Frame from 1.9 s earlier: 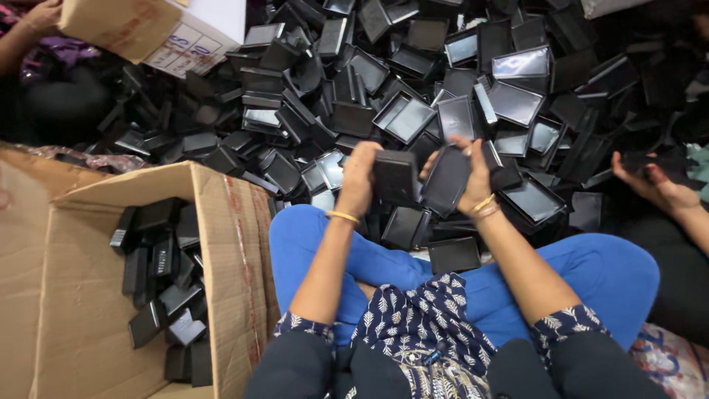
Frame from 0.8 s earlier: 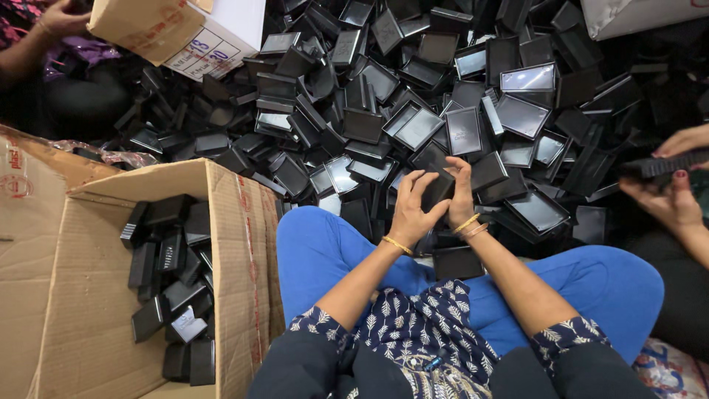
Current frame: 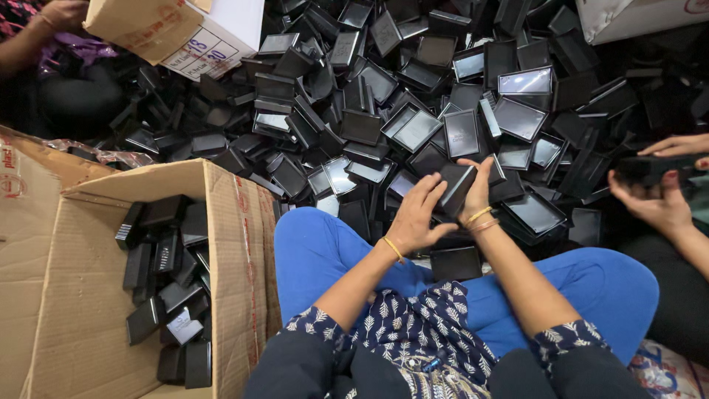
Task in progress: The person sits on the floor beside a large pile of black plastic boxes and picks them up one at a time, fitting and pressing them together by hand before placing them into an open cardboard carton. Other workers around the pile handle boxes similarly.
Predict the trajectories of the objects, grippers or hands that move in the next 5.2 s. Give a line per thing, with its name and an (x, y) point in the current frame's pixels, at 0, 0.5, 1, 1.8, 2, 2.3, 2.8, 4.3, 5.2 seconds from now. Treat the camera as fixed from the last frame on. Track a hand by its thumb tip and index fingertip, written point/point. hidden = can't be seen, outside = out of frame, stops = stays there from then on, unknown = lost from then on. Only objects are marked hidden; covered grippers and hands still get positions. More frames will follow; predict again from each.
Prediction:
black plastic box base: hidden hidden hidden (360, 147) (357, 148) (368, 154) (363, 140) (408, 115) (442, 121)
black plastic box lid: hidden hidden hidden hidden hidden hidden (424, 148) (457, 158) (481, 139)
left hand: (452, 225)/(443, 184) (430, 204)/(425, 192) (168, 188)/(157, 179) (368, 158)/(358, 135) (367, 156)/(353, 136) (371, 166)/(362, 139) (367, 155)/(361, 142) (405, 131)/(405, 110) (418, 127)/(437, 107)
right hand: (492, 160)/(460, 162) (486, 158)/(461, 184) (402, 227)/(390, 188) (397, 175)/(408, 167) (402, 178)/(414, 161) (400, 178)/(412, 154) (426, 162)/(425, 139) (470, 154)/(474, 140) (462, 148)/(481, 134)

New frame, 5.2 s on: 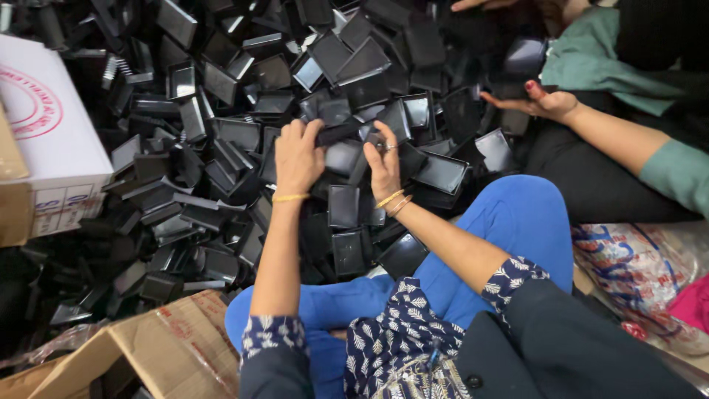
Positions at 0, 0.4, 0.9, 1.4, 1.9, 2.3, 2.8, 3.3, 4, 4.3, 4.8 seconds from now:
black plastic box base: (336, 134) (304, 211) (318, 214) (319, 212) (331, 204) (324, 203) (315, 192) (259, 218) hidden hidden hidden
black plastic box lid: (371, 137) (317, 130) stops
left hand: (319, 151)/(321, 126) (299, 219)/(299, 203) (324, 211)/(298, 199) (309, 224)/(288, 195) (311, 222)/(294, 199) (331, 221)/(306, 197) (316, 212)/(301, 201) (258, 240)/(254, 244) (352, 246)/(329, 215) (356, 253)/(343, 224) (363, 256)/(339, 219)
right hand: (368, 147)/(376, 123) (340, 189)/(327, 166) (346, 212)/(317, 193) (336, 205)/(304, 184) (346, 190)/(314, 173) (324, 208)/(308, 178) (330, 178)/(322, 173) (325, 200)/(318, 182) (337, 179)/(337, 169) (333, 192)/(331, 182) (367, 251)/(344, 215)

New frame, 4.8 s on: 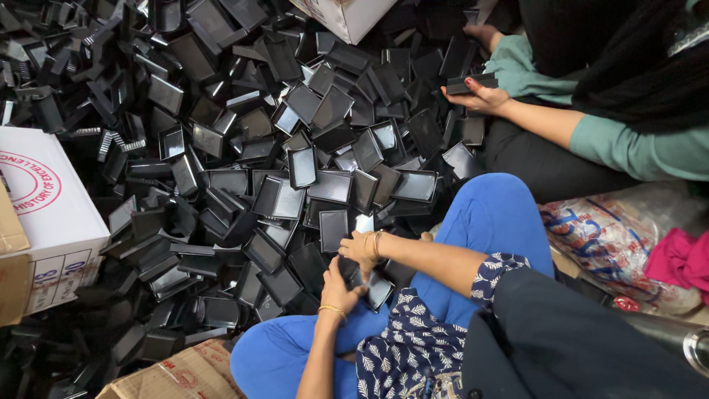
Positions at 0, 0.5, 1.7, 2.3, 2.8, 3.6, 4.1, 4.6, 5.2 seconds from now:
black plastic box base: (348, 269) (345, 267) (362, 266) (337, 224) (340, 244) (317, 253) (332, 254) (335, 254) (344, 262)
left hand: (365, 291)/(335, 257) (365, 284)/(331, 256) (381, 286)/(366, 266) (341, 252)/(319, 243) (356, 254)/(320, 240) (335, 253)/(305, 248) (347, 254)/(319, 248) (352, 254)/(324, 248) (358, 262)/(330, 256)
right hand: (368, 284)/(340, 253) (357, 266)/(337, 251) (384, 271)/(356, 250) (359, 222)/(346, 198) (353, 204)/(349, 192) (351, 170)/(351, 161) (371, 145)/(360, 129) (369, 106)/(357, 103) (363, 130)/(358, 121)

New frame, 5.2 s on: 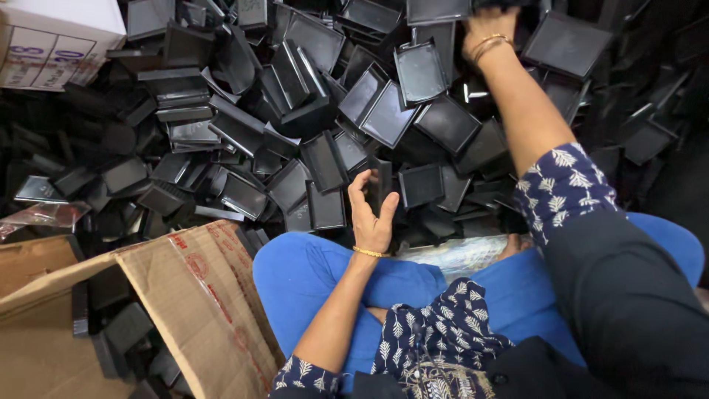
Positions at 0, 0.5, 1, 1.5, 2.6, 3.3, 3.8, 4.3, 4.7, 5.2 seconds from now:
black plastic box base: (380, 186) (370, 178) (339, 147) (389, 173) hidden hidden hidden hidden hidden hidden
black plastic box lid: hidden hidden (462, 62) (402, 170) hidden hidden hidden hidden hidden hidden
black plastic box lid: hidden hidden hidden hidden hidden (389, 146) (385, 159) (404, 148) (400, 144) (387, 151)
black plastic box base: hidden hidden hidden hidden hidden (427, 50) (427, 50) (427, 50) (411, 48) (375, 175)
left hand: (396, 195)/(368, 171) (384, 186)/(362, 164) (355, 161)/(334, 139) (393, 204)/(391, 168) (217, 173)/(200, 167) (372, 137)/(347, 108) (370, 138)/(357, 120) (456, 57)/(470, 12) (440, 70)/(436, 53) (376, 183)/(364, 151)
right hand: (466, 29)/(465, 12) (450, 34)/(456, 10) (455, 98)/(470, 84) (400, 201)/(396, 143) (395, 158)/(408, 123) (391, 178)/(403, 138) (384, 182)/(399, 159) (388, 159)/(412, 120) (384, 159)/(407, 120) (395, 171)/(387, 127)

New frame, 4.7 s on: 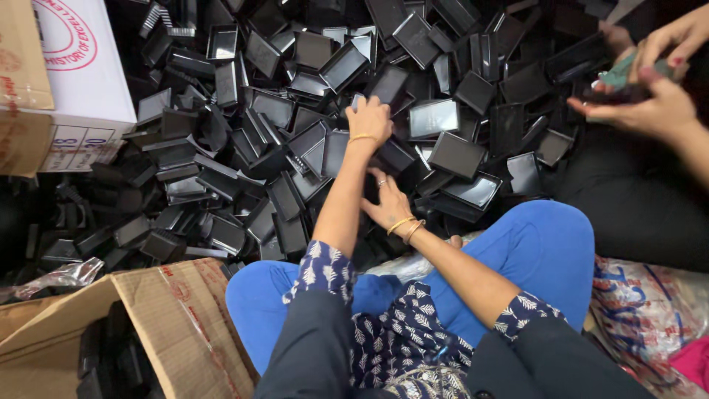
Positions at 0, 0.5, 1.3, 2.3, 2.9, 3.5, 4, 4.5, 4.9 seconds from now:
black plastic box lid: (371, 186) (355, 190) (351, 208) (281, 185) hidden hidden hidden hidden hidden
black plastic box base: (359, 106) (334, 200) (341, 214) (273, 189) hidden hidden hidden hidden hidden
black plastic box lid: hidden hidden hidden hidden (376, 202) (396, 188) (392, 180) (375, 189) (366, 196)
black plastic box base: hidden hidden hidden hidden hidden hidden (320, 138) (331, 153) (359, 198)
left hand: (393, 123)/(388, 111) (345, 215)/(331, 188) (358, 214)/(340, 203) (265, 217)/(252, 210) (298, 199)/(283, 191) (314, 193)/(301, 185) (324, 146)/(303, 132) (330, 176)/(321, 173) (371, 212)/(351, 189)
right hand: (359, 200)/(373, 165) (364, 205)/(352, 170) (367, 225)/(347, 192) (368, 201)/(366, 176) (375, 207)/(378, 197) (405, 154)/(385, 154) (417, 147)/(382, 144) (390, 163)/(369, 159) (377, 181)/(362, 166)

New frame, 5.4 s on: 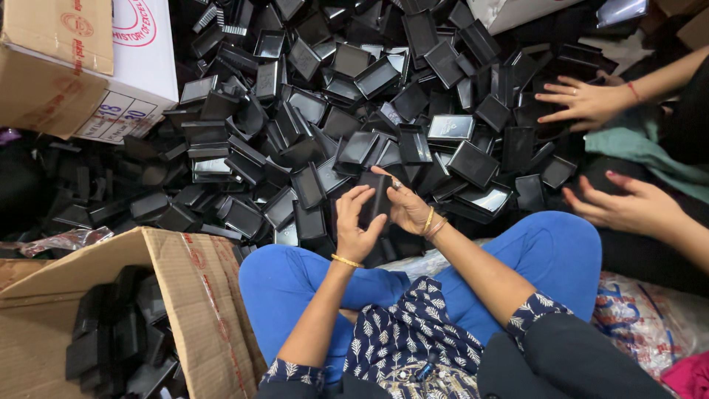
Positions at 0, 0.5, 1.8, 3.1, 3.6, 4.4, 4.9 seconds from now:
black plastic box lid: (376, 198) (383, 186) hidden hidden hidden hidden hidden
black plastic box base: (371, 199) (378, 187) hidden hidden hidden hidden hidden
black plastic box half: hidden hidden hidden (459, 156) (459, 145) (430, 161) (429, 160)
left hand: (382, 216)/(370, 191) (375, 205)/(365, 187) (275, 192)/(267, 185) (290, 189)/(287, 185) (296, 192)/(293, 187) (312, 191)/(310, 186) (337, 194)/(335, 188)
right hand: (389, 189)/(374, 169) (396, 180)/(380, 172) (373, 187)/(376, 174) (403, 193)/(409, 165) (420, 174)/(443, 140) (418, 178)/(434, 139) (416, 171)/(428, 141)

